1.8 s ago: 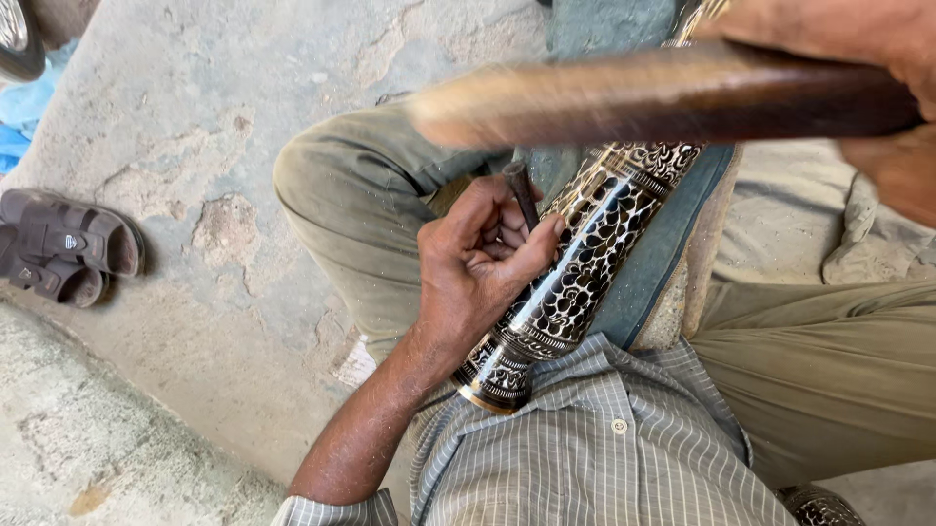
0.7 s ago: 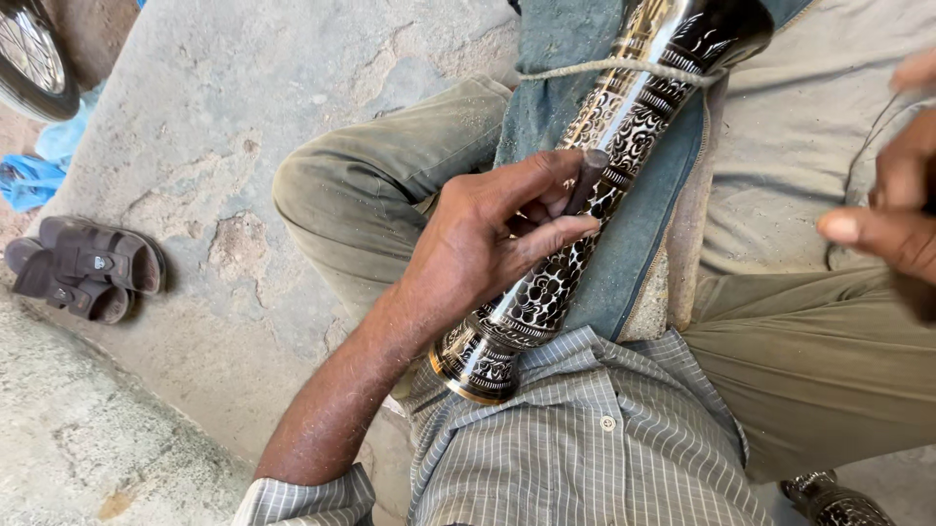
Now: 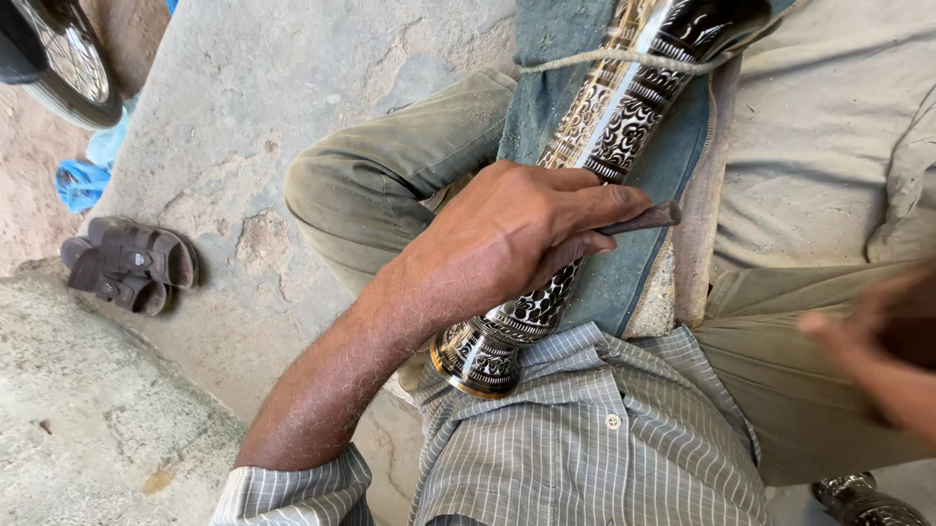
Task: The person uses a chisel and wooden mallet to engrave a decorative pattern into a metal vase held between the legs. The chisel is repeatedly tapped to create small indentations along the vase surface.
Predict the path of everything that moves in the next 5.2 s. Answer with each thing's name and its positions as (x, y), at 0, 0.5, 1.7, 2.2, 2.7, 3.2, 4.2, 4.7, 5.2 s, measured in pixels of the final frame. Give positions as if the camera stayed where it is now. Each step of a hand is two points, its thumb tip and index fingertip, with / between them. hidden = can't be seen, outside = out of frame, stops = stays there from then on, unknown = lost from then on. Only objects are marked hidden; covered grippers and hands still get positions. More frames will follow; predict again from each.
dark metal chisel: (632, 222) (554, 191) (558, 193) (562, 191) (564, 194) (562, 205) (584, 196) (473, 225) (463, 170)
wooden mallet stick: (907, 329) (888, 355) (850, 86) (798, 138) (757, 150) (787, 153) (886, 143) (800, 145) (583, 219)
left hand: (609, 250)/(636, 201) (570, 224)/(551, 178) (571, 218)/(556, 169) (571, 217)/(559, 168) (570, 221)/(561, 170) (571, 224)/(557, 187) (579, 233)/(578, 178) (512, 235)/(493, 196) (477, 178)/(469, 156)
right hand: (799, 336)/(833, 331) (843, 252)/(860, 240) (848, 188)/(846, 182) (848, 171)/(844, 170) (856, 179)/(856, 176) (861, 176)/(866, 171) (811, 217)/(816, 210) (725, 262)/(730, 220) (598, 320)/(588, 275)

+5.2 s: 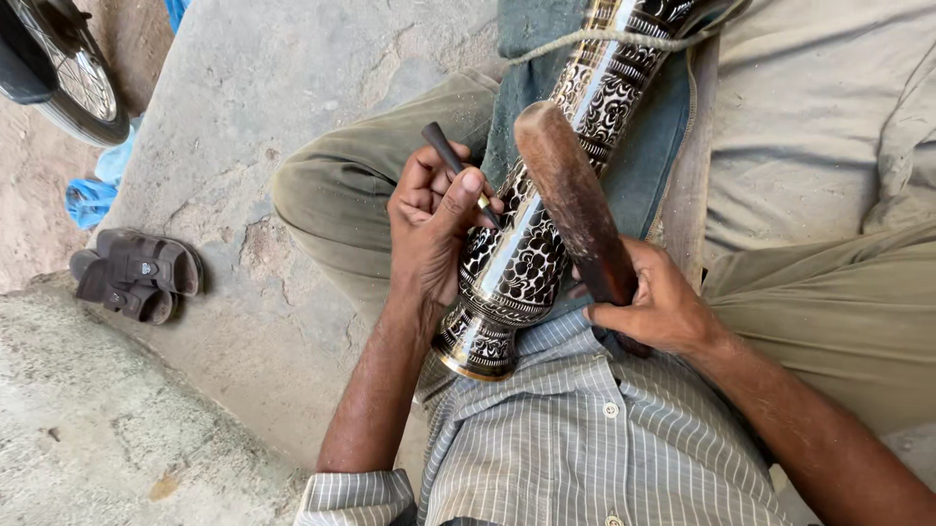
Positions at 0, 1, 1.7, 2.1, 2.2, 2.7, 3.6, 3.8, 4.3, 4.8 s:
dark metal chisel: (458, 169) (631, 263) (636, 250) (628, 249) (630, 242) (624, 232) (618, 225) stops
wooden mallet stick: (579, 216) (873, 365) (886, 282) (794, 237) (883, 240) (885, 265) (779, 200) (759, 222) (853, 217) (797, 228)
left hand: (471, 176)/(464, 156) (611, 297)/(654, 241) (608, 279)/(643, 225) (598, 279)/(635, 222) (599, 275)/(637, 218) (600, 268)/(632, 207) (605, 265)/(629, 205) (602, 261)/(624, 195) stops
right hand: (598, 316)/(587, 271) (755, 373)/(800, 316) (774, 359)/(792, 319) (791, 308)/(800, 261) (782, 314)/(786, 266) (799, 282)/(818, 255) (807, 280)/(821, 239) (819, 285)/(813, 251) (829, 273)/(833, 244) (840, 272)/(848, 236)

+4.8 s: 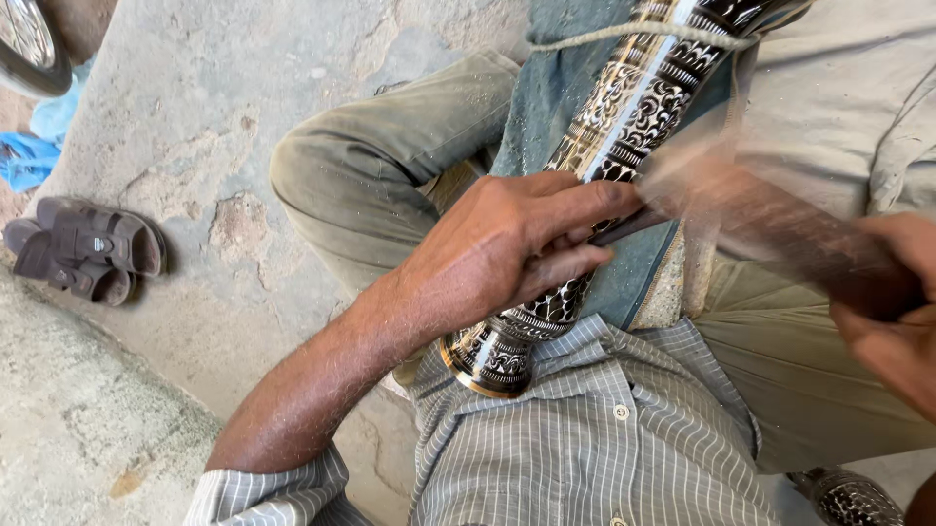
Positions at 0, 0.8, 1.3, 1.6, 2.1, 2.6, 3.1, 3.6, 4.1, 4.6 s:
dark metal chisel: (626, 228) (632, 211) (631, 208) (626, 203) (625, 201) (627, 197) (623, 197) (612, 186) (609, 182) (608, 171)
wooden mallet stick: (782, 234) (902, 269) (882, 236) (889, 192) (887, 179) (895, 157) (845, 121) (909, 249) (925, 269) (934, 137)
left hand: (607, 267)/(635, 198) (611, 256)/(637, 186) (607, 251)/(628, 180) (607, 246)/(629, 177) (606, 245)/(627, 175) (608, 244)/(627, 172) (608, 242)/(624, 173) (608, 239)/(615, 174) (600, 234)/(613, 163) (597, 222)/(606, 149)
right hand: (820, 278)/(830, 244) (817, 276)/(840, 233) (804, 265)/(803, 230) (797, 255)/(818, 219) (790, 222)/(790, 186) (796, 216)/(819, 172) (805, 219)/(815, 175) (855, 248)/(874, 245) (868, 228)/(889, 233) (867, 219)/(889, 227)

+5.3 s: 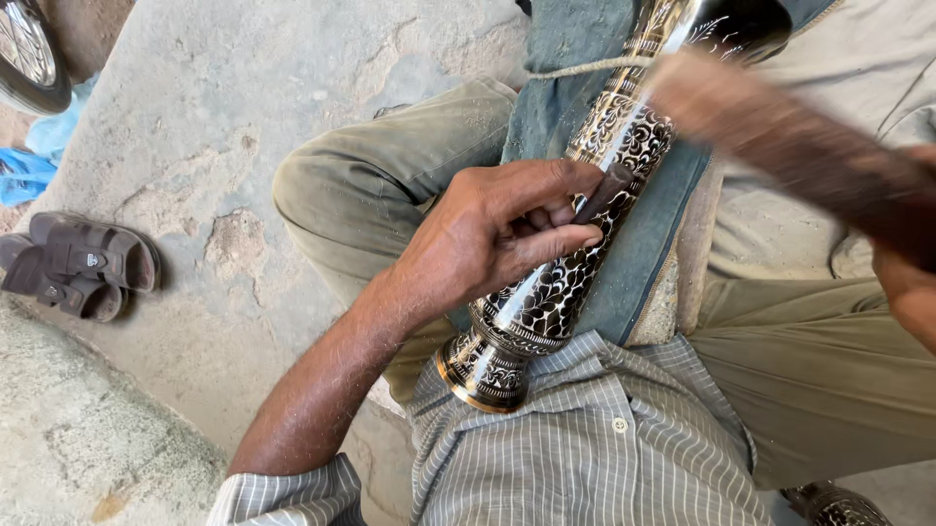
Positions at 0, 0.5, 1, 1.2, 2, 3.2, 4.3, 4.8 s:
dark metal chisel: (600, 197) (602, 194) (634, 216) (624, 215) (578, 196) (597, 226) (599, 239) (624, 266)
wooden mallet stick: (797, 150) (875, 110) (894, 373) (792, 251) (868, 85) (781, 206) (833, 360) (721, 318)
left hand: (598, 241)/(608, 173) (595, 241)/(606, 176) (608, 257)/(638, 192) (610, 256)/(638, 196) (586, 243)/(583, 183) (594, 269)/(602, 205) (595, 281)/(612, 223) (599, 296)/(640, 251)
right hand: (853, 228)/(877, 241) (858, 238)/(882, 253) (841, 291)/(863, 310) (831, 314)/(852, 335) (825, 208)/(860, 230) (772, 276)/(804, 259) (763, 332)/(776, 317) (697, 398)/(719, 366)

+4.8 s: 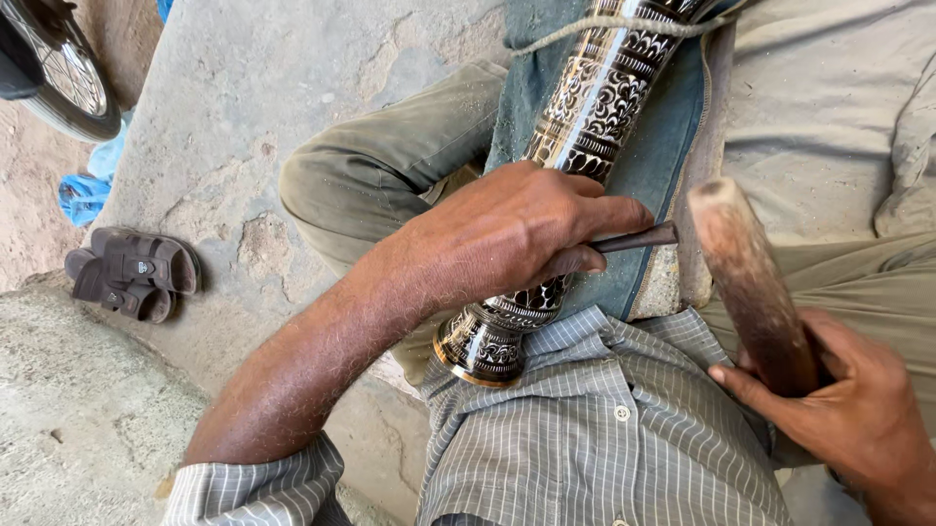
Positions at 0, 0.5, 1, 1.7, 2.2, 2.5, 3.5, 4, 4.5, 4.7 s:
dark metal chisel: (632, 240) (639, 258) (632, 236) (628, 232) (629, 226) (636, 227) (635, 224) (424, 242) (459, 247) (494, 241)
wooden mallet stick: (753, 292) (826, 303) (845, 273) (762, 280) (782, 273) (898, 310) (912, 340) (852, 160) (648, 139) (704, 120)
black engraved metal vase: (576, 146) (576, 146) (576, 146) (576, 146) (576, 146) (576, 146) (576, 146) (576, 146) (556, 150) (578, 133)
left hand: (607, 273)/(648, 223) (615, 272)/(657, 241) (608, 267)/(648, 219) (610, 262)/(647, 214) (609, 259)/(647, 207) (615, 258)/(655, 206) (617, 254)/(657, 197) (471, 258)/(451, 210) (515, 280)/(471, 198) (548, 263)/(508, 193)
right hand: (730, 377)/(753, 342) (751, 380)/(782, 346) (769, 363)/(802, 329) (750, 353)/(784, 333) (768, 344)/(800, 325) (818, 325)/(809, 340) (782, 343)/(813, 329) (759, 232)/(781, 201) (622, 209)/(616, 166) (639, 186)/(643, 141)

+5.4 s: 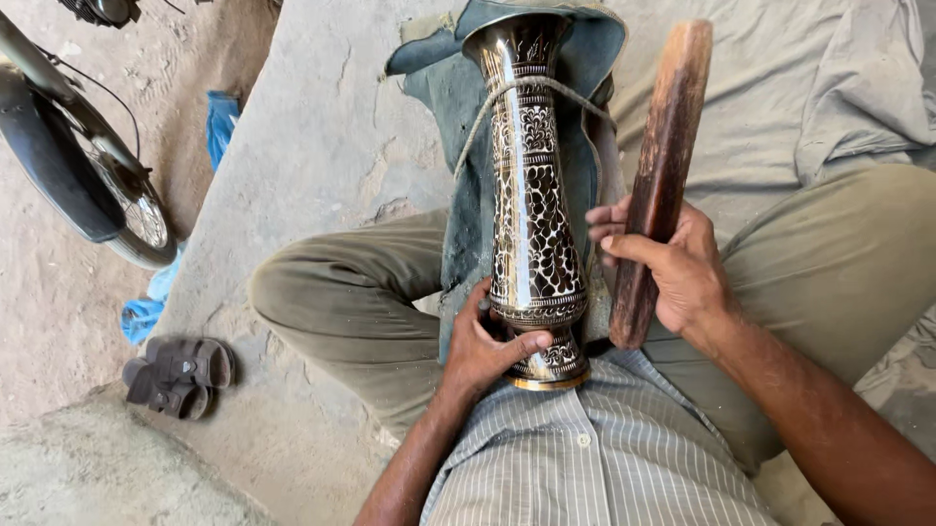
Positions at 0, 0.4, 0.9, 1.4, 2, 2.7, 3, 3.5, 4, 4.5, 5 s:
dark metal chisel: (491, 324) (512, 341) (559, 365) (551, 377) (552, 364) (481, 313) (479, 287) (523, 269) (600, 298) (612, 312) (603, 304)
wooden mallet stick: (660, 183) (713, 201) (799, 240) (842, 399) (762, 275) (682, 312) (663, 289) (662, 301) outside (867, 381) (848, 340)
black engraved metal vase: (531, 205) (548, 212) (593, 234) (584, 237) (587, 225) (522, 203) stops
left hand: (545, 339)/(512, 279) (575, 366)/(534, 293) (617, 414)/(582, 315) (604, 425)/(578, 329) (605, 409)/(578, 313) (476, 332)/(488, 304) (504, 301)/(508, 285) (536, 306)/(540, 265) (593, 325)/(619, 272) (595, 337)/(631, 288) (589, 333)/(619, 279)
right hand: (609, 241)/(614, 209) (696, 220)/(683, 196) (811, 258)/(771, 222) (864, 467)/(796, 342) (717, 335)/(715, 269) (648, 351)/(648, 295) (619, 331)/(628, 282) (617, 363)/(633, 297) (838, 426)/(860, 377) outside (894, 370)/outside

